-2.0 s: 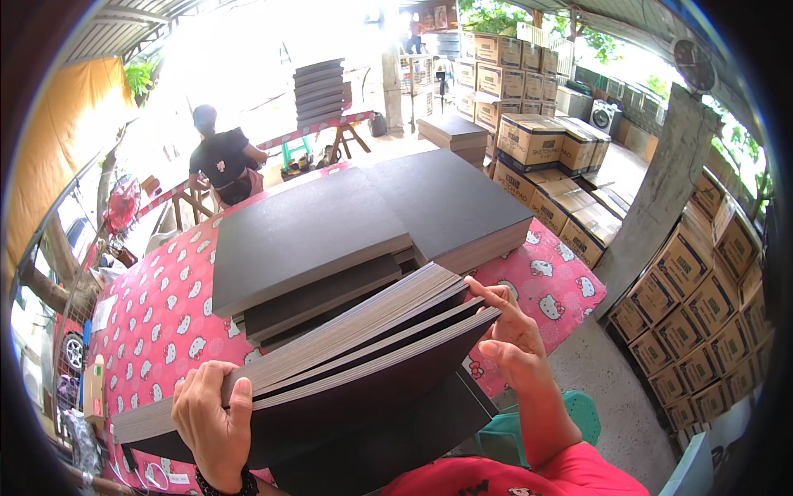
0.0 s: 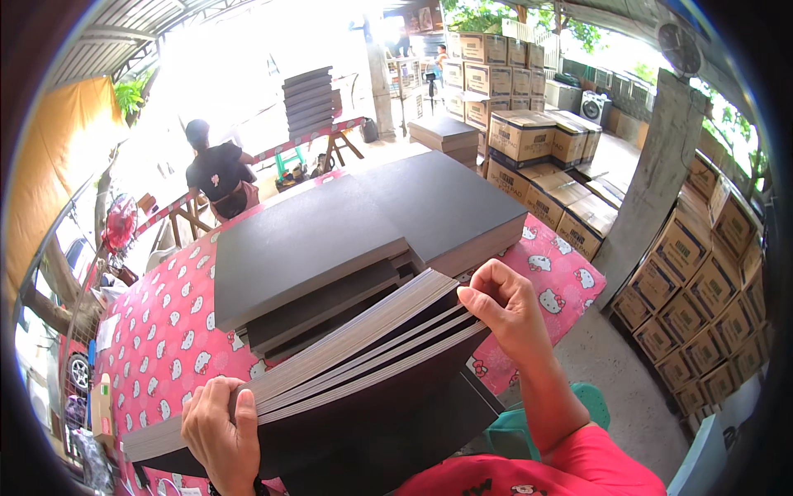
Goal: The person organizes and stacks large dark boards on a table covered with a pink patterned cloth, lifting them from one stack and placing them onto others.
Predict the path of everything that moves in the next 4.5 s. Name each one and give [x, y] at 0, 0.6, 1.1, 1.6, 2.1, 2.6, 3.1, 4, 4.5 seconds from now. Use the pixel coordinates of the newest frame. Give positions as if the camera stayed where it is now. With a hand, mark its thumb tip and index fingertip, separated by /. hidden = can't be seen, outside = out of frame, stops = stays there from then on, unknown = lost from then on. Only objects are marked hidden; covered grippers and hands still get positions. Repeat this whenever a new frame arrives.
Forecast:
thick stack of dark boards: [337, 392] [339, 394] [342, 394] [340, 391] [340, 388] [350, 384] [358, 387] [358, 394] [354, 391]

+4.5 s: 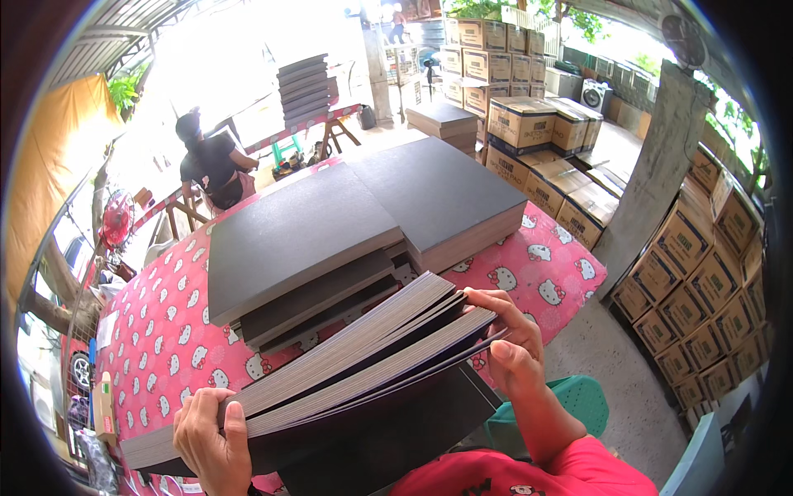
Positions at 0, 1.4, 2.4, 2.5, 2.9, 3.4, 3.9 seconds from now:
right hand: [493, 348]/[471, 291] [494, 348]/[462, 283] [478, 342]/[461, 287] [474, 334]/[461, 285] [473, 332]/[461, 289] [470, 332]/[461, 291] [461, 334]/[461, 295]

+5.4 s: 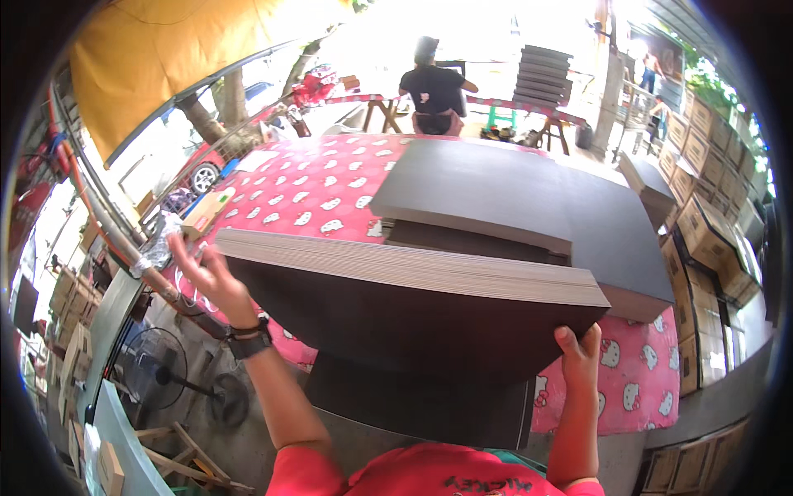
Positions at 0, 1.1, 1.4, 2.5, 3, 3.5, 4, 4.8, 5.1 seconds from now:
thick stack of dark boards: [409, 310] [430, 320] [444, 325] [469, 333] [468, 333] [464, 334] [467, 332] [469, 324] [469, 319]
left hand: [223, 252]/[198, 227] [444, 278]/[423, 265] [481, 301]/[448, 291] [482, 310]/[438, 298] [484, 310]/[436, 304] [485, 312]/[438, 300] [482, 308]/[439, 294] [486, 302]/[440, 292] [483, 298]/[438, 289]
right hand: [557, 330]/[556, 308] [550, 359]/[549, 328] [544, 365]/[550, 327] [556, 411]/[604, 345] [551, 419]/[606, 347] [563, 409]/[610, 356] [564, 416]/[608, 360] [581, 409]/[608, 336] [577, 404]/[602, 346]

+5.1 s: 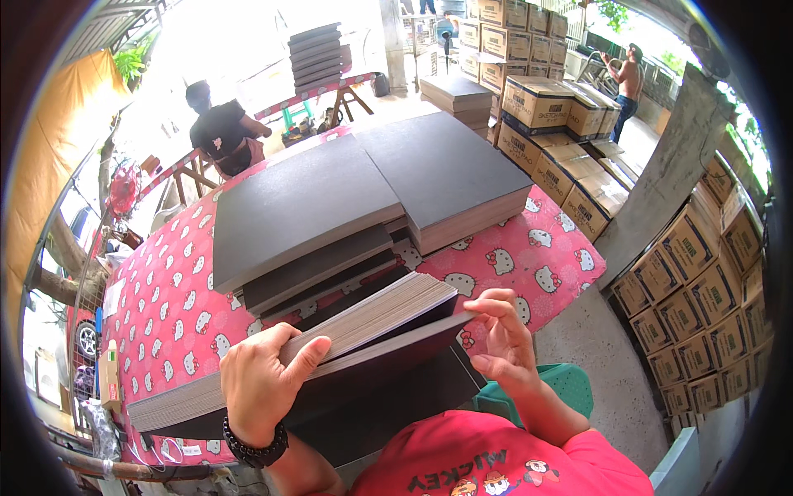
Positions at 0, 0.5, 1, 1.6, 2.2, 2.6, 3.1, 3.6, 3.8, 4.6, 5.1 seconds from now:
left hand: [329, 340]/[296, 347] [325, 338]/[300, 348] [325, 338]/[298, 344] [326, 338]/[298, 344] [326, 332]/[298, 346] [323, 330]/[298, 343] [315, 326]/[299, 339] [315, 326]/[299, 345] [316, 325]/[297, 344] [309, 325]/[296, 346] [308, 317]/[292, 343]
right hand: [478, 363]/[468, 301] [482, 357]/[462, 285] [480, 358]/[463, 292] [489, 352]/[461, 286] [480, 345]/[453, 278] [474, 347]/[450, 279] [476, 343]/[450, 278] [477, 350]/[447, 280] [473, 350]/[447, 279] [470, 333]/[444, 269] [464, 336]/[442, 278]

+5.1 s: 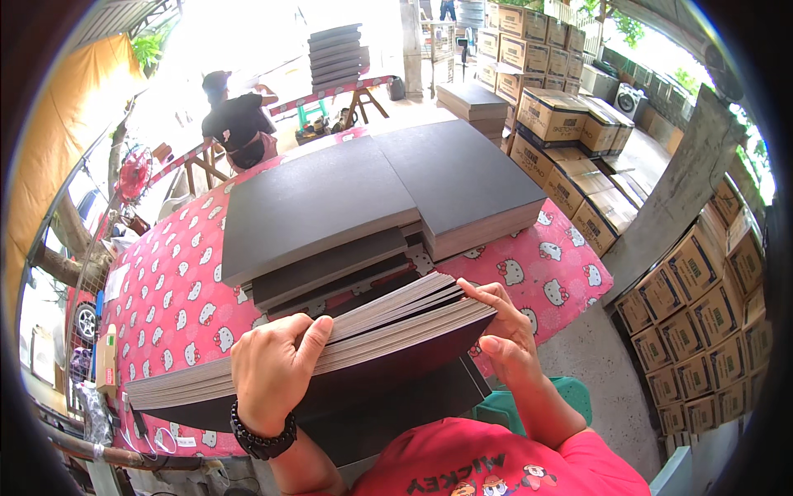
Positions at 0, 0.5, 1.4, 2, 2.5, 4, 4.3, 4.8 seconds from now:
thin bunch of dark boards: hidden hidden hidden hidden hidden [335, 321] [337, 322] [320, 294]
left hand: [327, 317]/[306, 341] [326, 312]/[304, 339] [327, 315]/[303, 347] [322, 316]/[307, 343] [324, 318]/[307, 350] [323, 315]/[307, 348] [326, 318]/[307, 349] [375, 402]/[344, 307]
right hand: [483, 343]/[462, 285] [480, 341]/[460, 285] [485, 342]/[459, 284] [474, 346]/[459, 290] [482, 346]/[454, 279] [484, 333]/[450, 278] [491, 307]/[443, 291] [426, 260]/[416, 261]

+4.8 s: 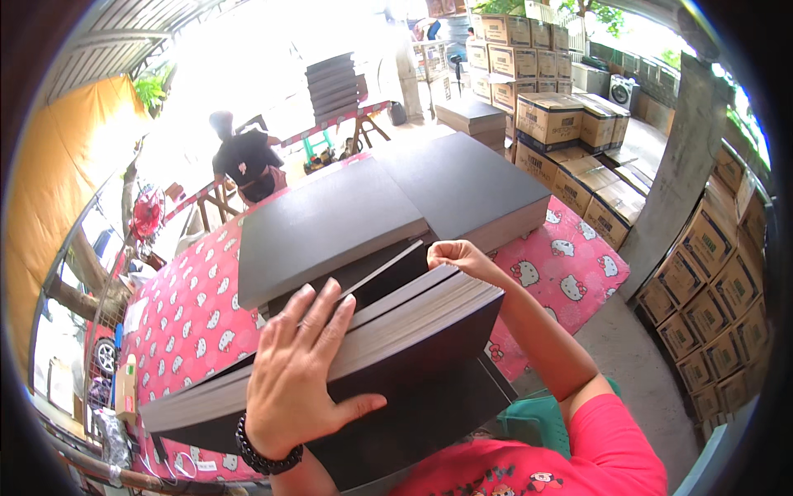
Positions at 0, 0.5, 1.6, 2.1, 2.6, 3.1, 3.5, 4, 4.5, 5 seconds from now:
thick stack of dark boards: [347, 372] [353, 392] [345, 376] [324, 363] [343, 402] [352, 401] [305, 340] [317, 278] [311, 241] [316, 237]
thin bunch of dark boards: [332, 310] [310, 275] [459, 183] stops
left hand: [385, 401]/[347, 304] [366, 394]/[328, 350] [338, 377]/[299, 319] [215, 424]/[200, 402] [224, 447]/[213, 431] [216, 448]/[210, 432] [231, 460]/[234, 445] [310, 394]/[313, 384] [300, 289]/[305, 289] [245, 317]/[252, 314]
right hand: [430, 261]/[421, 265] [421, 229]/[418, 225] [456, 345]/[448, 295] [454, 340]/[446, 306] [465, 352]/[460, 314] [454, 369]/[465, 347] [459, 258]/[467, 264] [378, 105]/[390, 100] [377, 203]/[378, 205] [372, 211]/[379, 207]

